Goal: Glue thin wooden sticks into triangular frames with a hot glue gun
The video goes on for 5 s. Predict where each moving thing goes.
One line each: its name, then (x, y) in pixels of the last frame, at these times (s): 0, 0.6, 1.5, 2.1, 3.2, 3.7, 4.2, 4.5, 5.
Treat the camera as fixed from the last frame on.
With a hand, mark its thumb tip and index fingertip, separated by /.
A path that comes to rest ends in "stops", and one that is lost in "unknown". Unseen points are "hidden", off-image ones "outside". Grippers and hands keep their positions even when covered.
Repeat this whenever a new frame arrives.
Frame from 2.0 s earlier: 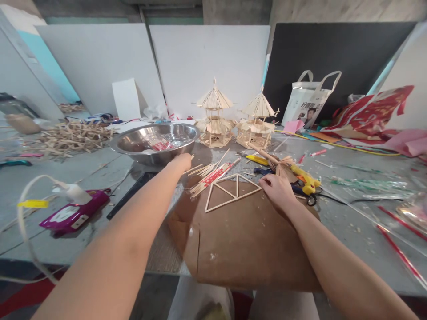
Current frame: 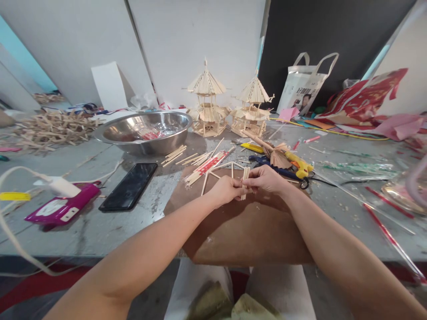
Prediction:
left hand: (251, 192)/(249, 195) (246, 191)/(244, 194) (238, 193)/(243, 193) (242, 192)/(243, 194) (246, 188)/(239, 194) (245, 189)/(241, 195) (248, 190)/(244, 194) stops

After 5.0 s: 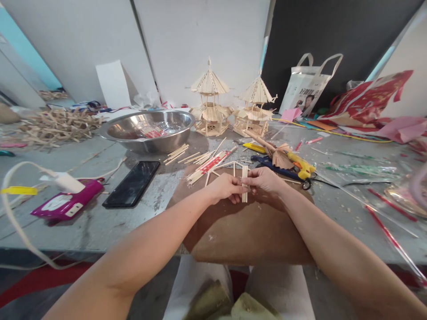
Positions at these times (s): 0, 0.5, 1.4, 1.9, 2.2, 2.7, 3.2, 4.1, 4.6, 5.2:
left hand: (252, 191)/(247, 195) (252, 191)/(247, 195) (252, 190)/(246, 195) (251, 189)/(246, 193) (251, 194)/(251, 196) (245, 181)/(243, 189) (195, 159)/(192, 163) (195, 162)/(193, 163) (192, 164)/(193, 162) (216, 161)/(217, 159)
right hand: (241, 182)/(246, 186) (241, 182)/(245, 185) (241, 181)/(245, 185) (247, 171)/(248, 176) (244, 182)/(242, 183) (244, 171)/(243, 178) (242, 176)/(239, 172) (242, 176)/(238, 172) (242, 175)/(238, 172) (247, 169)/(253, 170)

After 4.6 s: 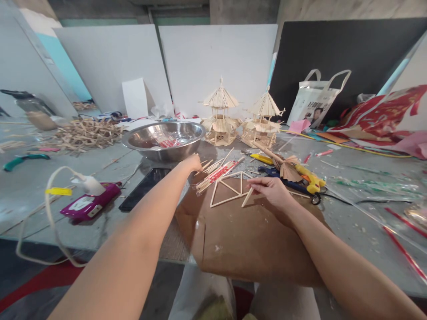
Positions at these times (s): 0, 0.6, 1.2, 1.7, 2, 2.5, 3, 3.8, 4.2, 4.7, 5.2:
thin wooden stick: hidden hidden hidden hidden (208, 161) (223, 156) (247, 193) hidden hidden hidden hidden
left hand: (202, 172)/(202, 170) (225, 170)/(226, 169) (208, 170)/(207, 172) (205, 171)/(205, 171) (206, 167)/(205, 168) (224, 165)/(224, 163) (248, 196)/(247, 198) (250, 202)/(247, 207) (252, 202)/(249, 207) stops
right hand: (251, 186)/(246, 183) (255, 180)/(261, 181) (252, 185)/(257, 185) (251, 185)/(257, 186) (252, 185)/(257, 185) (254, 181)/(258, 165) (251, 188)/(251, 174) (247, 192)/(250, 195) stops

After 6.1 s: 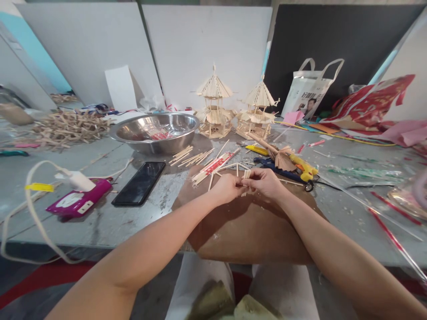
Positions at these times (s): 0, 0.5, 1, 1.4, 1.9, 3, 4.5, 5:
small bunch of thin wooden sticks: (246, 182) (245, 186) (245, 186) (245, 189) (245, 189) (237, 186) (267, 190) (267, 190)
thin wooden stick: hidden hidden hidden hidden hidden (233, 169) (257, 214) (254, 197)
left hand: (248, 188)/(245, 193) (250, 193)/(248, 196) (250, 194)/(248, 197) (253, 196)/(250, 198) (254, 195)/(249, 199) (242, 178)/(237, 182) (241, 209)/(248, 205) (240, 199)/(247, 192)
right hand: (242, 182)/(246, 183) (243, 176)/(244, 179) (243, 178)/(245, 181) (242, 178)/(245, 182) (243, 177)/(247, 181) (240, 183)/(237, 182) (304, 167)/(307, 170) (308, 169)/(311, 172)

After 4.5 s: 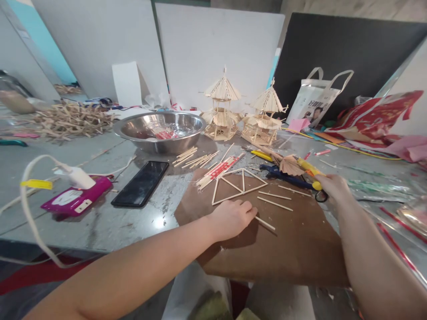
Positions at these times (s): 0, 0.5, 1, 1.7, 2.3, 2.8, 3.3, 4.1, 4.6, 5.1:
yellow hot glue gun: (312, 171) (314, 171) (316, 165) (297, 162) (264, 186) (243, 208) (241, 213) stops
thin wooden stick: (264, 223) (262, 206) (225, 160) (218, 159) (214, 158) (217, 161) stops
left hand: (247, 217)/(254, 213) (247, 206)/(255, 199) (225, 171)/(224, 172) (220, 166)/(218, 169) (218, 165)/(216, 169) (221, 166)/(219, 170) stops
right hand: (312, 177)/(314, 179) (316, 179)/(319, 182) (315, 174)/(340, 161) (297, 178)/(305, 168) (263, 200)/(261, 193) (249, 218)/(241, 206) (246, 221)/(239, 208) stops

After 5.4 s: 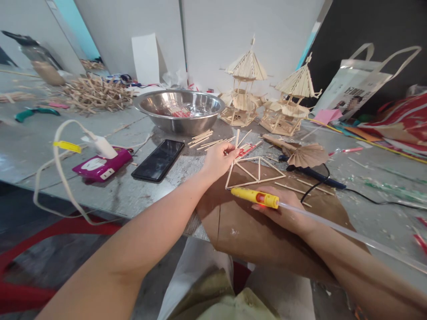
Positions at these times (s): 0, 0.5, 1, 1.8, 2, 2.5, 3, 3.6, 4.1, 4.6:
yellow hot glue gun: (257, 197) (261, 194) (280, 181) (281, 180) (282, 180) (282, 180) (285, 177) (306, 163) stops
thin wooden stick: (237, 145) (237, 145) (234, 150) (235, 151) (236, 152) (236, 152) (238, 153) (248, 167) stops
left hand: (239, 152)/(237, 156) (239, 151)/(236, 156) (239, 151)/(235, 153) (241, 152)/(237, 154) (241, 153)/(237, 155) (242, 154)/(238, 155) (242, 154)/(239, 155) (250, 170)/(253, 171) (250, 172)/(254, 172) (250, 173)/(255, 174)
right hand: (257, 207)/(252, 195) (261, 205)/(255, 192) (274, 191)/(275, 181) (276, 190)/(275, 180) (276, 189)/(276, 180) (276, 191)/(276, 180) (277, 188)/(278, 181) (298, 170)/(295, 178) stops

